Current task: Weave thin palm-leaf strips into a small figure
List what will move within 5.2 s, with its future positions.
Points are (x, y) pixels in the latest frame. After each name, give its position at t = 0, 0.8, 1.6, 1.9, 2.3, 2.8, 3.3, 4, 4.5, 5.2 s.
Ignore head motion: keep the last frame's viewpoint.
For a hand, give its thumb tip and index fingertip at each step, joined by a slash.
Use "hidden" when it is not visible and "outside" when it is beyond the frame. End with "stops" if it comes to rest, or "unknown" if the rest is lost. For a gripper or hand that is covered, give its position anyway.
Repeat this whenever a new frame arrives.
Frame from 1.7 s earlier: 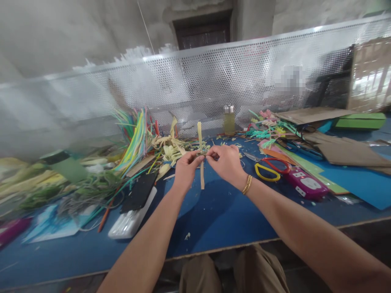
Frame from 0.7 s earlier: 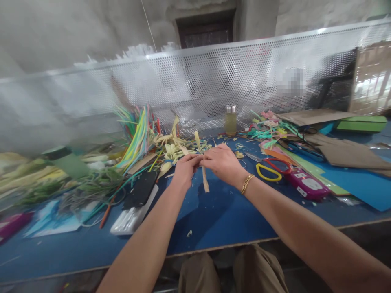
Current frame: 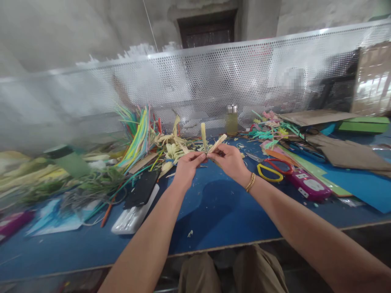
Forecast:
left hand: (207, 155)/(207, 155) (207, 156)/(205, 155) (209, 156)/(207, 153) (212, 157)/(211, 163) (210, 158)/(207, 164) (207, 161)/(207, 166) (209, 156)/(206, 157) (203, 156)/(200, 153) (204, 157)/(202, 154) (207, 154)/(205, 152)
right hand: (209, 155)/(211, 157) (207, 157)/(209, 158) (209, 155)/(210, 158) (210, 152)/(212, 157) (208, 155)/(212, 159) (209, 154)/(211, 159) (207, 156)/(208, 161) (205, 161)/(199, 164) (208, 158)/(203, 161) (207, 156)/(209, 159)

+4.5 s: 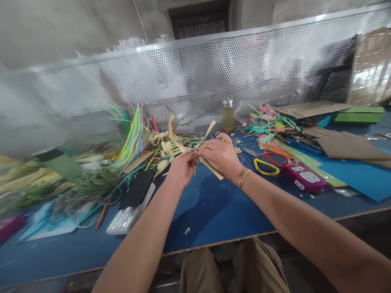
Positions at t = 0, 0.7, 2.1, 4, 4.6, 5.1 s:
right hand: (203, 154)/(198, 158) (202, 152)/(204, 155) (206, 148)/(208, 152) (208, 155)/(207, 158) (206, 152)/(209, 157) (201, 161)/(198, 161)

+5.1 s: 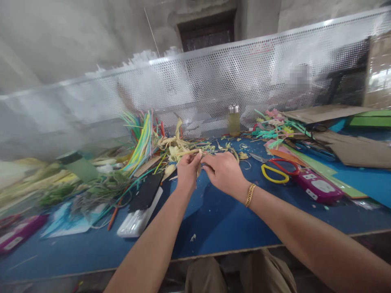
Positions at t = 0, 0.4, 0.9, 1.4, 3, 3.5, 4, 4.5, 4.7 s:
pale yellow woven palm-leaf strips: (200, 161) (202, 162) (203, 159) (201, 160) (205, 160) (206, 160) (206, 155) stops
left hand: (203, 153)/(202, 151) (205, 155)/(204, 153) (208, 157)/(205, 151) (202, 154)/(201, 158) (211, 162)/(212, 159) (207, 158)/(206, 159) (206, 156)/(204, 151) (209, 157)/(208, 153) (209, 158)/(210, 154)
right hand: (207, 166)/(204, 167) (203, 167)/(200, 167) (209, 164)/(204, 166) (209, 160)/(201, 161) (199, 174)/(203, 181) (205, 162)/(199, 163) (207, 157)/(209, 160) (210, 157)/(210, 164) (211, 160)/(211, 164)

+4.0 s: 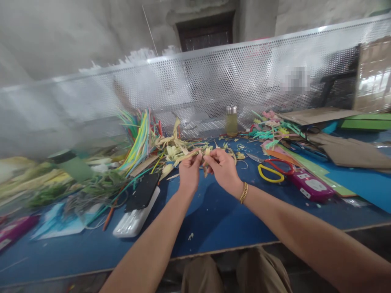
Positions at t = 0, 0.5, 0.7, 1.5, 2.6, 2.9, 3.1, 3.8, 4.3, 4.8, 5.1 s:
left hand: (204, 155)/(202, 151) (207, 157)/(206, 153) (207, 157)/(208, 153) (207, 159)/(206, 158) (204, 157)/(202, 156) (201, 158)/(200, 157) (203, 157)/(201, 156) (205, 158)/(204, 154) (204, 158)/(205, 154) (207, 160)/(206, 154) (206, 159)/(204, 160)
right hand: (205, 156)/(208, 160) (208, 157)/(208, 164) (209, 159)/(209, 164) (209, 165)/(209, 168) (209, 159)/(205, 165) (207, 162)/(202, 165) (208, 159)/(203, 160) (209, 158)/(203, 160) (208, 158)/(205, 159) (212, 158)/(211, 162) (212, 159)/(212, 164)

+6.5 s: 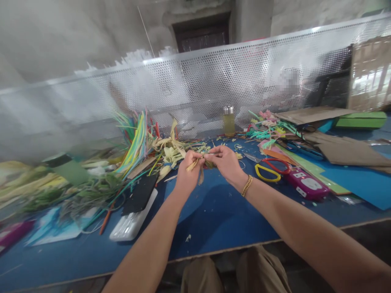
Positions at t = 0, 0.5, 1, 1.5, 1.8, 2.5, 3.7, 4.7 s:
pale yellow woven palm-leaf strips: (203, 160) (205, 160) (213, 166) (215, 165) (209, 161) (209, 164) (212, 167) (215, 170)
left hand: (205, 159)/(201, 159) (204, 158)/(202, 158) (212, 164)/(209, 166) (218, 170)/(214, 164) (214, 166)/(211, 160) (214, 167)/(212, 165) (216, 169)/(218, 177) (218, 173)/(217, 175)
right hand: (205, 156)/(208, 156) (207, 157)/(210, 162) (211, 152)/(216, 157) (221, 140)/(225, 148) (208, 152)/(214, 156) (213, 150)/(218, 151) (207, 154)/(209, 157) (205, 159)/(216, 164)

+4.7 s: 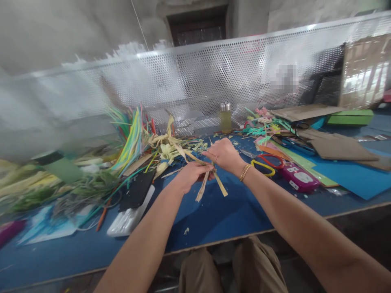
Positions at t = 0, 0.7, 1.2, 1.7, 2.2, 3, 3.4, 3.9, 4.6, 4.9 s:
pale yellow woven palm-leaf strips: (211, 166) (197, 151) (196, 152) (194, 154) (197, 153) (199, 155) (203, 157) stops
left hand: (215, 168)/(214, 171) (198, 153)/(197, 150) (198, 154)/(195, 151) (192, 152)/(191, 151) (201, 153)/(200, 152) (201, 153)/(201, 155) (203, 154)/(205, 155) (212, 163)/(210, 163) (209, 160)/(209, 161) (205, 163)/(204, 164)
right hand: (202, 155)/(212, 160) (202, 154)/(210, 157) (201, 162)/(201, 163) (199, 161)/(200, 167) (203, 151)/(202, 156) (209, 147)/(211, 155) (215, 138)/(216, 143) (206, 151)/(214, 158) (205, 149)/(205, 144) (195, 160)/(195, 164)

